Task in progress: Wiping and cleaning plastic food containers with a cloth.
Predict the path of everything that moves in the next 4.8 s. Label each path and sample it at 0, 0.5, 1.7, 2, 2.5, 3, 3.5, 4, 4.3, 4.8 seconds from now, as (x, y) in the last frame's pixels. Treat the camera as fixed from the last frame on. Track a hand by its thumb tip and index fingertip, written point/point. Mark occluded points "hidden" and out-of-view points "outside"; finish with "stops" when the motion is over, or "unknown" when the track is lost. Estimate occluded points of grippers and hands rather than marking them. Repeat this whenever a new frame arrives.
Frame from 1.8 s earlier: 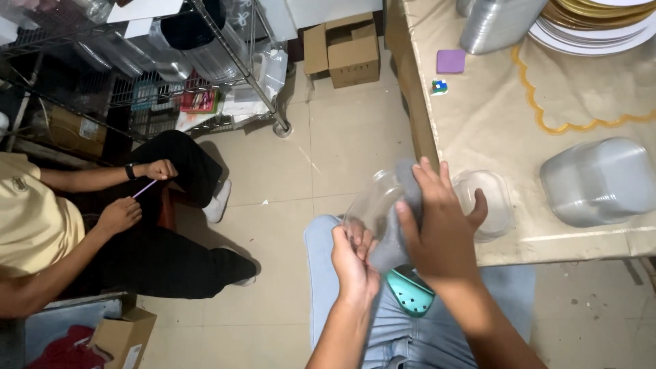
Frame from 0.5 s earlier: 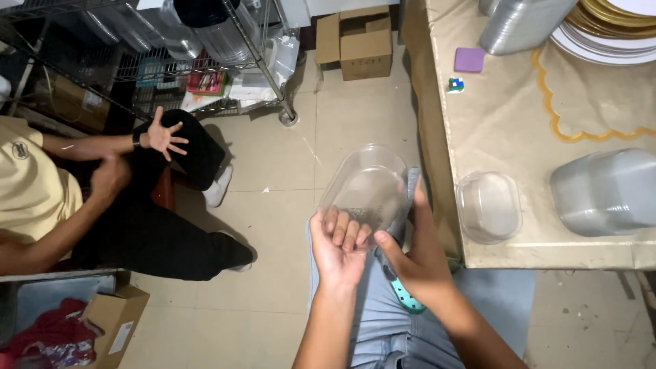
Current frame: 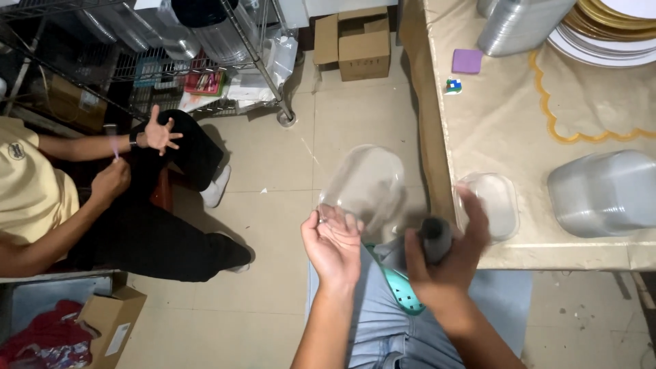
clear plastic food container: (364, 193) (368, 199) (379, 226) (371, 227) (369, 225) (369, 218) (344, 199) (366, 216) (367, 216) (393, 222)
gray cloth: (422, 244) (426, 251) (433, 265) (425, 268) (422, 268) (427, 272) (418, 276) (433, 288) (428, 294) (438, 245)
left hand: (313, 212)/(327, 226) (314, 213)/(332, 222) (309, 212)/(334, 216) (300, 214)/(322, 212) (294, 215)/(309, 208) (301, 222)/(317, 223) (300, 224)/(314, 223) (299, 219)/(313, 219) (301, 219)/(315, 220) (333, 212)/(347, 206)
right hand: (415, 228)/(460, 195) (413, 238)/(444, 210) (439, 234)/(439, 206) (432, 235)/(428, 210) (429, 237)/(423, 209) (433, 241)/(426, 209) (416, 247)/(435, 199) (422, 257)/(429, 205) (421, 254)/(420, 211) (463, 216)/(466, 195)

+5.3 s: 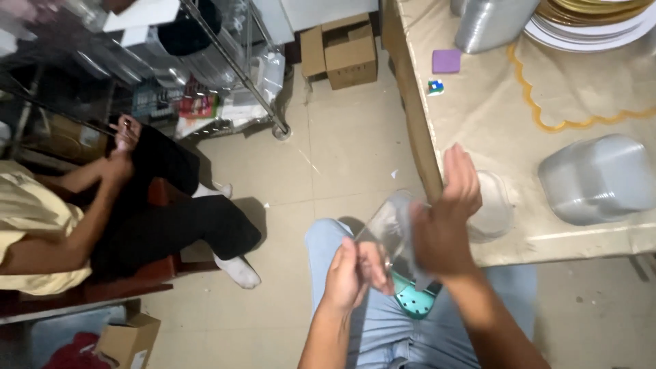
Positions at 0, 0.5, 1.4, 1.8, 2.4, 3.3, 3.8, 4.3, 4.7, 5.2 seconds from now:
clear plastic food container: (394, 236) (342, 215) (315, 195) (341, 200) (361, 197) (364, 200) (325, 209) (348, 217) (354, 254) (383, 259)
gray cloth: (410, 234) (350, 217) (326, 179) (379, 193) (377, 195) (370, 207) (351, 228) (358, 202) (359, 231) (389, 253)
left hand: (351, 238)/(381, 275) (281, 248)/(325, 276) (239, 229)/(292, 267) (286, 205)/(309, 236) (395, 221)/(318, 171) (371, 241)/(339, 164) (310, 213)/(316, 171) (320, 206)/(336, 187) (332, 232)/(364, 233) (373, 240)/(393, 269)
right hand: (405, 209)/(442, 161) (339, 196)/(377, 116) (300, 169)/(328, 50) (369, 132)/(343, 126) (400, 147)/(370, 127) (411, 198)/(375, 178) (381, 283)/(367, 237) (374, 261)/(355, 234) (360, 248)/(356, 239) (394, 260)/(389, 254)

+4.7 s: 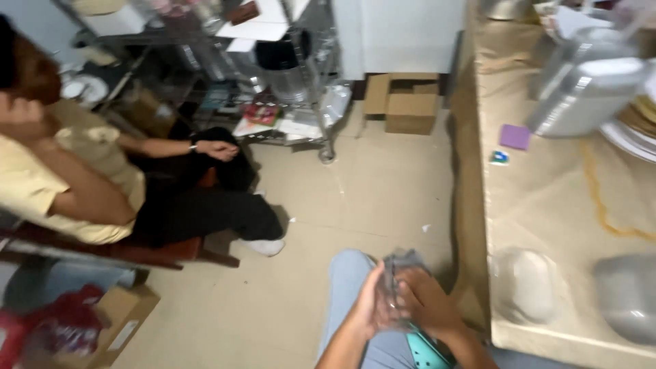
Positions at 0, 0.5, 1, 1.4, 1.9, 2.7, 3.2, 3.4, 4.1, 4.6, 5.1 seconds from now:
clear plastic food container: (392, 292) (411, 307) (415, 314) (412, 313) (408, 312) (474, 259) (569, 297) (590, 305) (529, 299) (621, 269) outside
gray cloth: (404, 272) (415, 303) (417, 307) (413, 306) (422, 302) (464, 283) (562, 318) (593, 319) (523, 338) outside outside
left hand: (379, 264)/(404, 275) (407, 285)/(417, 321) (412, 291)/(413, 327) (409, 290)/(416, 328) (405, 294)/(418, 320) (470, 276)/(461, 203) (544, 343)/(559, 220) (549, 336)/(597, 250) (499, 335)/(537, 352) (573, 344)/(590, 254) outside
right hand: (402, 288)/(398, 278) (418, 313)/(414, 304) (417, 318)/(413, 312) (413, 313)/(410, 312) (415, 320)/(417, 314) (541, 294)/(471, 277) outside/(564, 302) outside/(611, 305) (527, 361)/(519, 339) outside outside

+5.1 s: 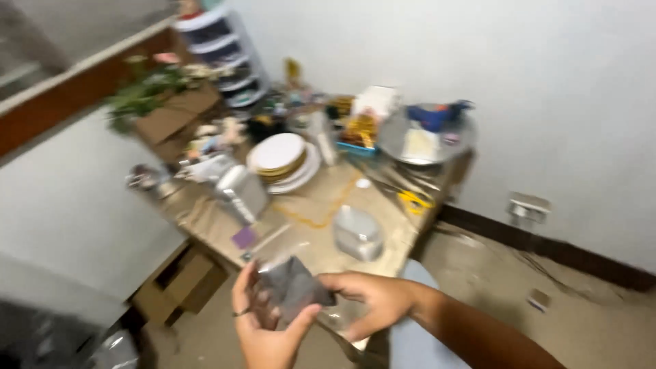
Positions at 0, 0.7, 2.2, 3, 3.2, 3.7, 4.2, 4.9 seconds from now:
clear plastic food container: (287, 279) (250, 272) (257, 293) (258, 290) (255, 292) (244, 288) (235, 284) (302, 261)
gray cloth: (297, 288) (248, 264) (248, 254) (244, 256) (235, 258) (228, 261) (239, 288) (306, 273)
left hand: (314, 310)/(253, 264) (273, 302)/(209, 263) (243, 298)/(254, 277) (261, 299)/(257, 277) (252, 303)/(250, 281) (242, 296)/(241, 280) (248, 294)/(220, 279) (317, 288)/(271, 251)
right hand: (350, 352)/(314, 305) (304, 218)/(249, 251) (292, 313)/(248, 276) (279, 286)/(259, 271) (269, 289)/(240, 275) (260, 292)/(232, 285) (279, 302)/(248, 314) (336, 224)/(299, 271)

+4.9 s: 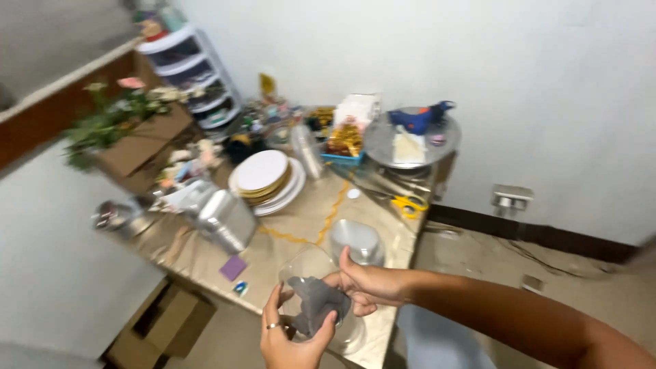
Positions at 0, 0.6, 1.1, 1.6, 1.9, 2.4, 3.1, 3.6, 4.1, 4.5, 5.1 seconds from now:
clear plastic food container: (312, 289) (392, 248) (399, 260) (369, 227) (347, 234) (362, 238) (350, 256) (334, 271) (350, 261) (370, 245) (363, 255)
gray cloth: (320, 303) (400, 261) (422, 269) (398, 253) (361, 260) (370, 243) (354, 256) (342, 288) (363, 280) (376, 239) (371, 257)
left hand: (332, 317)/(277, 283) (406, 284)/(355, 235) (393, 290)/(368, 238) (389, 310)/(313, 242) (351, 272)/(300, 224) (372, 294)/(309, 232) (356, 306)/(303, 246) (350, 315)/(291, 258) (357, 297)/(299, 235) (377, 293)/(322, 232) (373, 303)/(317, 244)
right hand: (346, 245)/(310, 302) (432, 230)/(395, 256) (441, 258)/(418, 268) (415, 268)/(398, 260) (390, 291)/(378, 281) (426, 251)/(367, 244) (403, 200)/(345, 240) (389, 247)/(342, 275) (416, 274)/(378, 277) (445, 174)/(365, 224) (436, 192)/(354, 252)

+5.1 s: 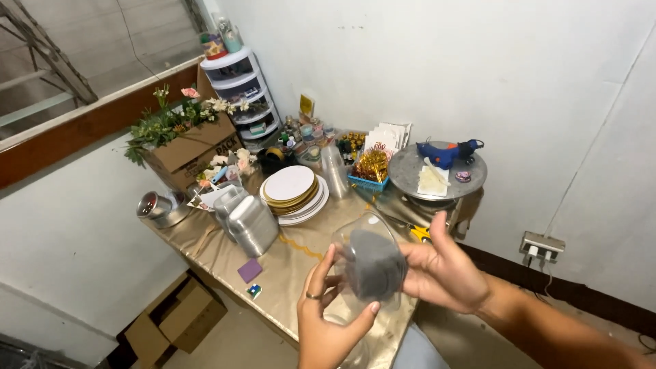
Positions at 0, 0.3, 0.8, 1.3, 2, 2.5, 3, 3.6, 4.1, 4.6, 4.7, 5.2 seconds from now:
clear plastic food container: (369, 262) (349, 268) (332, 278) (334, 286) (343, 287) (341, 280) (336, 274) (370, 262) (380, 269) (368, 279) (366, 281) (360, 276)
gray cloth: (375, 263) (355, 297) (339, 300) (333, 301) (337, 279) (337, 268) (331, 288) (378, 284) (390, 252) (364, 267) (358, 274) (346, 315)
left hand: (373, 307)/(330, 246) (345, 298)/(314, 251) (315, 299)/(307, 261) (310, 306)/(309, 263) (324, 300)/(319, 263) (333, 296)/(320, 260) (327, 292)/(307, 257) (362, 312)/(328, 248) (373, 321)/(349, 257) (369, 338)/(337, 265) (369, 337)/(336, 266) (365, 328)/(331, 265)
right hand: (441, 214)/(362, 257) (425, 297)/(363, 310) outside/(357, 314) outside/(349, 316) (369, 341)/(343, 271) (350, 310)/(342, 263) (342, 322)/(332, 298) (402, 241)/(370, 280) (466, 194)/(382, 218) (433, 273)/(363, 267) (419, 300)/(353, 267) (398, 357)/(347, 316)

